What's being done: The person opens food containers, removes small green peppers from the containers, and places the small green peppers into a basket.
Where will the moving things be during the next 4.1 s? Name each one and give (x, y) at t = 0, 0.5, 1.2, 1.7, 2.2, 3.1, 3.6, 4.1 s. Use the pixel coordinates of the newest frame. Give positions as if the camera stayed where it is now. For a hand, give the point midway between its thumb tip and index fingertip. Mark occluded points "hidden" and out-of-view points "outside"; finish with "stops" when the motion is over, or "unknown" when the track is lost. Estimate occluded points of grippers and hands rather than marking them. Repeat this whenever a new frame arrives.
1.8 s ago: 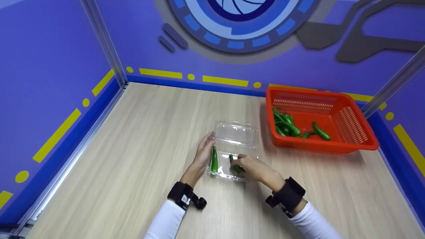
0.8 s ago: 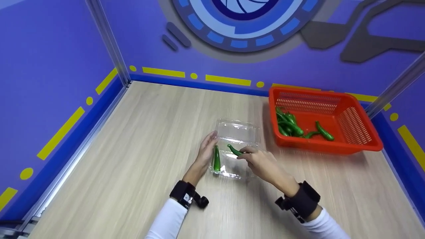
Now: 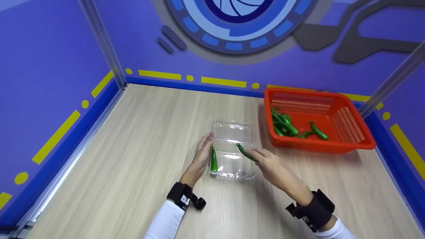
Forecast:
small green pepper: (246, 153) (247, 150) (262, 138) (273, 132) (283, 126) (296, 118) (306, 117) (309, 114)
right hand: (253, 159) (255, 156) (270, 144) (280, 138) (288, 132) (303, 124) (311, 123) (315, 120)

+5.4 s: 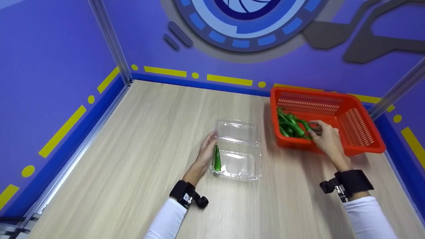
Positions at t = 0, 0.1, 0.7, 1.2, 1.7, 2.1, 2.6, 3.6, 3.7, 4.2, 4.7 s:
small green pepper: (218, 159) (218, 159) (218, 159) (218, 159) (218, 159) (217, 158) (222, 155) (233, 140) (236, 137) (251, 130) (262, 126)
right hand: (310, 129) (309, 130) (302, 123) (276, 128) (238, 156) (220, 163) (223, 165) (236, 145) (239, 142) (252, 134) (263, 129)

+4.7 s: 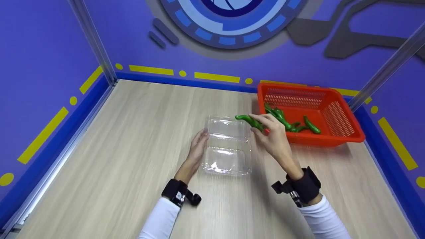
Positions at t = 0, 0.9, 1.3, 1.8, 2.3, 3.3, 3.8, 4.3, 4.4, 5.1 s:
small green pepper: (250, 121) (259, 120) (271, 118) (280, 119) (286, 116) (291, 117) (294, 114) (296, 114) (297, 114) (302, 113)
right hand: (252, 124) (262, 124) (273, 122) (283, 124) (289, 122) (293, 121) (296, 120) (298, 119) (298, 118) (304, 118)

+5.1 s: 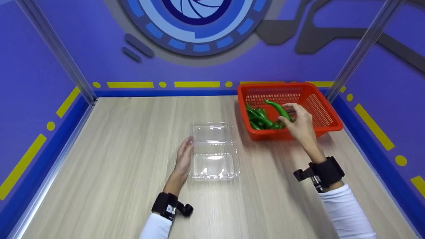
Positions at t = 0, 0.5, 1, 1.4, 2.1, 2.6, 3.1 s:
small green pepper: (280, 110) (280, 111) (281, 113) (280, 115) (275, 123) (275, 124) hidden

